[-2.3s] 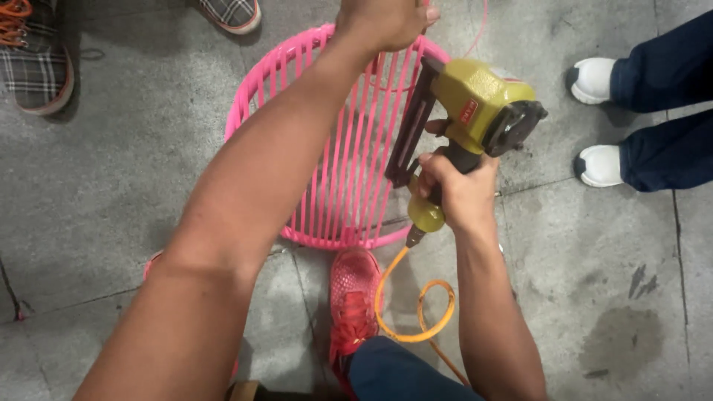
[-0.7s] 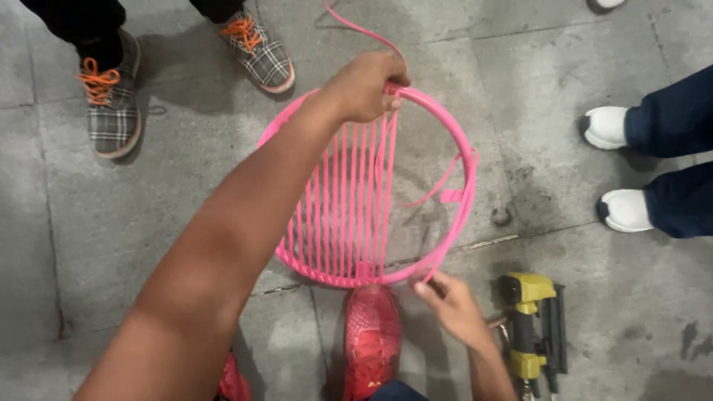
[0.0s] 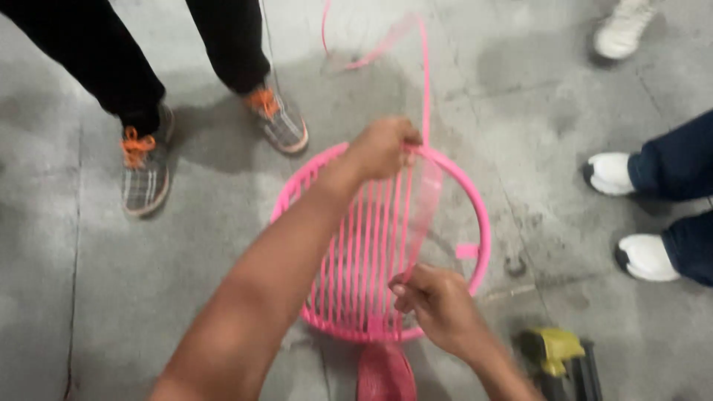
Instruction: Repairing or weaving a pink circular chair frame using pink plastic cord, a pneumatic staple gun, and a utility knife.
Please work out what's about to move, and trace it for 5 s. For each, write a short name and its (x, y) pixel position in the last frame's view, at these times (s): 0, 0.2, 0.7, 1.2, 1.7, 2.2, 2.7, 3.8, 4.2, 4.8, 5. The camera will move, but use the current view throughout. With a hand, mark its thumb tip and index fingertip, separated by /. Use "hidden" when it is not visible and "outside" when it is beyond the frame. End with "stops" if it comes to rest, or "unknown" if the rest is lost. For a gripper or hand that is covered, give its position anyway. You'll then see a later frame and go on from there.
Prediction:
pink circular chair frame: (381, 242) (383, 244) (384, 250) (377, 253) (375, 255) (388, 253) (390, 261) (395, 252) (395, 250) (400, 247) (400, 242)
yellow pneumatic staple gun: (560, 365) (560, 365) (560, 365) (560, 365) (560, 365) (560, 365) (560, 365) (560, 365) (560, 365) (569, 383) (570, 385)
long pink plastic cord: (426, 100) (433, 95) (454, 70) (416, 82) (415, 90) (402, 101) (399, 100) (419, 122) (404, 118) (440, 213) (461, 165)
left hand: (409, 159)/(418, 143) (414, 161)/(422, 142) (428, 165)/(430, 160) (423, 158)/(420, 158) (425, 159)/(425, 156) (436, 166)/(426, 163) (436, 170)/(427, 170) (443, 169)/(433, 167) (438, 165)/(437, 162) (434, 174)/(442, 163) (450, 160)/(446, 158)
right hand: (398, 288)/(400, 295) (418, 250)/(410, 248) (429, 130)/(426, 137) (436, 170)/(435, 159) (431, 181)/(437, 170) (429, 213)/(428, 198) (424, 206)/(414, 213) (423, 221)/(426, 238) (421, 226)/(425, 244) (445, 193)/(443, 208) (464, 175)/(458, 179)

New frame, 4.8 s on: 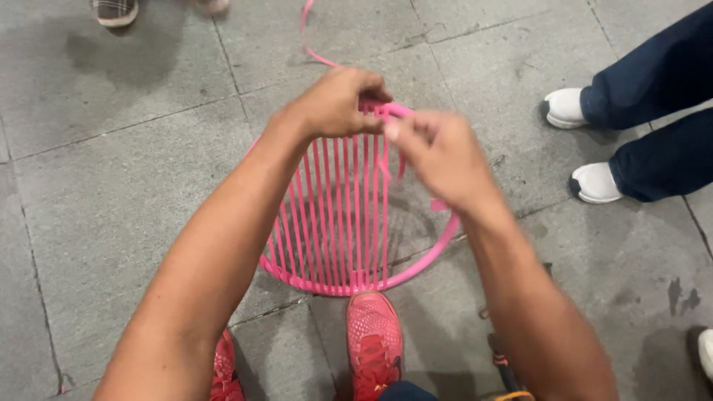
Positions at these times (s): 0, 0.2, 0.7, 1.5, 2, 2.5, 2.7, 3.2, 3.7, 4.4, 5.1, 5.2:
pink circular chair frame: (354, 198) (354, 194) (351, 200) (354, 201) (347, 204) (334, 201) (337, 197) (337, 198) (338, 199) (335, 187) (339, 192) (343, 193)
yellow pneumatic staple gun: (528, 306) (529, 305) (530, 304) (537, 310) (474, 300) (279, 174) (273, 174) (273, 173) (289, 174) (528, 284) (568, 295) (573, 290)
long pink plastic cord: (390, 156) (405, 98) (410, 77) (406, 76) (414, 78) (436, 52) (435, 55) (438, 57) (437, 59) (383, 90) (362, 111) (368, 115)
left hand: (381, 114)/(388, 101) (395, 95)/(391, 94) (393, 87)/(384, 97) (390, 85)/(382, 100) (392, 90)/(381, 97) (399, 84)/(388, 89) (402, 83)/(391, 84) (403, 85)/(393, 83) (403, 86)/(390, 82) (372, 91)/(359, 91) (345, 104)/(350, 92) (348, 103)/(354, 90)
right hand: (390, 133)/(392, 150) (406, 108)/(402, 114) (521, 314)/(549, 305) (516, 325)/(565, 311) (476, 327)/(480, 318) (394, 194)/(399, 170) (393, 198)/(396, 175) (391, 197)/(395, 174) (386, 197)/(390, 175) (501, 297)/(516, 260) (531, 317)/(556, 288) (539, 314)/(556, 291)

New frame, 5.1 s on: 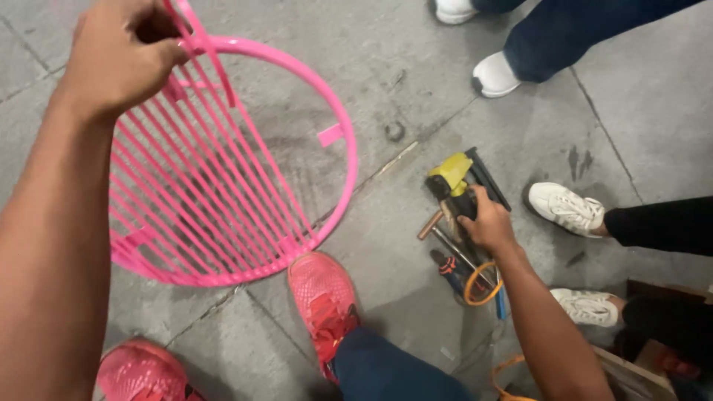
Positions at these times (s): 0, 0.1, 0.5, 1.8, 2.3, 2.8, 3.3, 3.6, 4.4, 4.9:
pink circular chair frame: (223, 162) (226, 161) (245, 170) (256, 179) (251, 179) (245, 183) (241, 172) (222, 170) (189, 188) (189, 188)
wooden-handled utility knife: (451, 219) (451, 219) hidden (277, 116) (264, 107) (355, 171) (411, 259) stops
long pink plastic cord: (209, 56) (217, 59) (221, 30) (186, 76) (178, 61) (180, 77) (160, 106) (143, 114) (357, 161) (379, 180)
left hand: (183, 52)/(183, 34) (183, 50)/(185, 30) (198, 59)/(204, 45) (207, 46)/(218, 56) (200, 37)/(206, 58) (197, 53)/(203, 60) (176, 71)/(178, 70) (144, 75)/(149, 75) (345, 233)/(352, 211) (195, 237)/(199, 234)
right hand: (459, 218)/(474, 186) (466, 214)/(474, 188) (448, 225)/(461, 216) (256, 88)/(247, 111) (242, 81)/(233, 104) (359, 158)/(357, 167) (360, 138)/(353, 138) (274, 96)/(242, 109) (380, 218)/(380, 212) (422, 173)/(424, 169)

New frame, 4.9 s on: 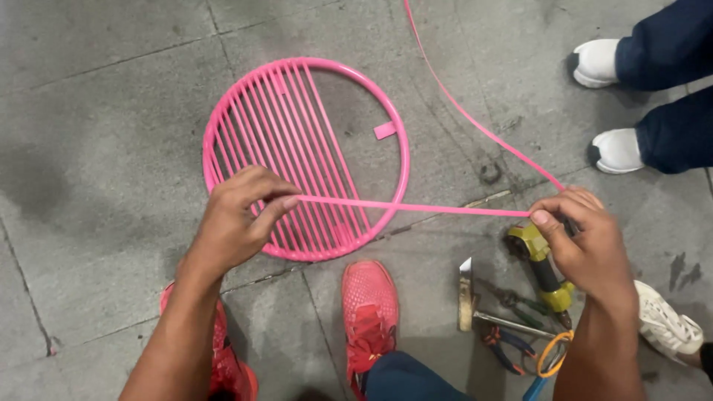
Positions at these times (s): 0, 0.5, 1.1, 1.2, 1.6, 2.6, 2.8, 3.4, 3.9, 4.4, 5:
pink circular chair frame: (305, 159) (305, 159) (308, 154) (305, 153) (307, 149) (325, 145) (319, 155) (311, 153) (307, 160) stops
yellow pneumatic staple gun: (543, 265) (543, 265) (543, 265) (543, 265) (543, 265) (543, 265) (543, 265) (542, 253) (505, 279) (371, 262) (382, 257)
long pink plastic cord: (490, 212) (498, 180) (483, 169) (479, 167) (480, 167) (509, 147) (505, 152) (497, 146) (489, 147) stops
left hand: (297, 203)/(299, 200) (355, 231)/(353, 222) (337, 255)/(344, 242) (338, 256)/(345, 244) (339, 252)/(346, 234) (370, 220)/(377, 220) (367, 236)/(370, 222) (370, 230)/(373, 218) (372, 230)/(373, 218) (374, 228)/(376, 216) (376, 227)/(381, 214)
right hand: (531, 218)/(534, 215) (408, 238)/(394, 220) (410, 256)/(404, 240) (407, 253)/(403, 238) (382, 240)/(373, 222) (403, 233)/(400, 224) (401, 249)/(396, 237) (520, 268)/(555, 231) (503, 274)/(522, 225) (386, 243)/(393, 205) (387, 241)/(398, 201)

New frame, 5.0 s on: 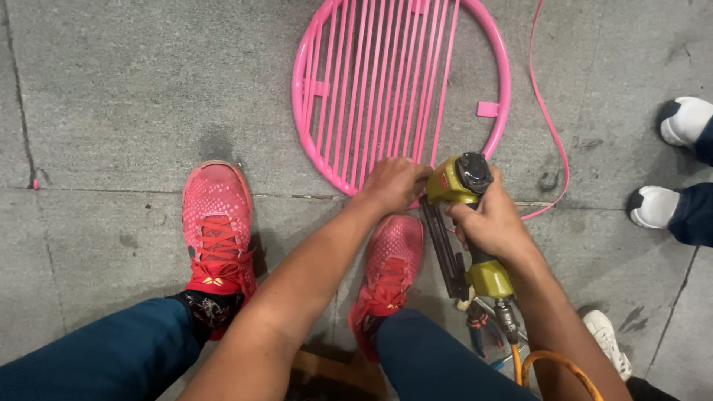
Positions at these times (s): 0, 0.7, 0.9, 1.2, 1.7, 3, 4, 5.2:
pink circular chair frame: (401, 95) (401, 91) (409, 92) (409, 86) (407, 84) (408, 73) (425, 79) (426, 92)
yellow pneumatic staple gun: (466, 225) (514, 255) (549, 266) (549, 275) stops
long pink plastic cord: (560, 150) (558, 142) (569, 149) (570, 158) (562, 154) (571, 152) (589, 174) (480, 106)
left hand: (424, 187)/(433, 176) (420, 190)/(429, 176) (421, 192)/(436, 173) (407, 204)/(431, 178) (388, 201)/(413, 173) (410, 197)/(428, 162) (449, 197)/(448, 188) (457, 175)/(458, 152)
right hand: (449, 207)/(473, 172) (490, 243)/(532, 201) (523, 274)/(568, 241) (525, 269)/(536, 243) (422, 207)/(424, 189) (422, 193)/(431, 186) (569, 249)/(578, 243) (422, 220)/(443, 200)

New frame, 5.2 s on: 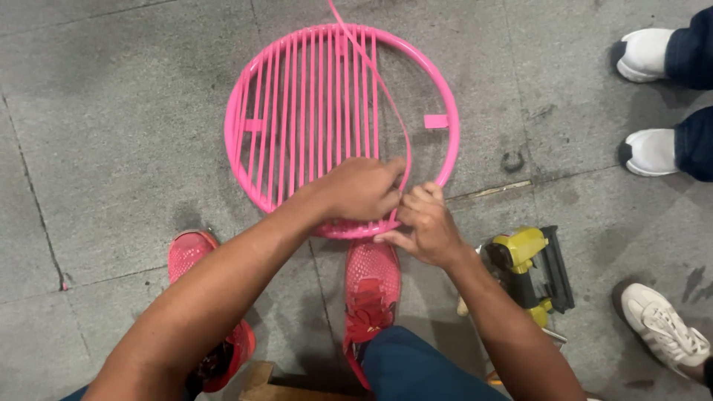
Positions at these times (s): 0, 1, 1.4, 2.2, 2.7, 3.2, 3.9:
pink circular chair frame: (341, 131) (343, 197) (369, 114) (373, 110) (375, 116) (373, 114) (380, 118)
long pink plastic cord: (401, 125) (373, 17) outside outside outside outside outside
left hand: (391, 194)/(390, 173) (387, 92)/(385, 79) outside outside outside outside outside
right hand: (378, 244)/(395, 219) (380, 303)/(391, 275) (394, 242)/(404, 220) (394, 228)/(405, 207) (397, 226)/(408, 206) (400, 227)/(409, 205) (394, 92)/(397, 75)

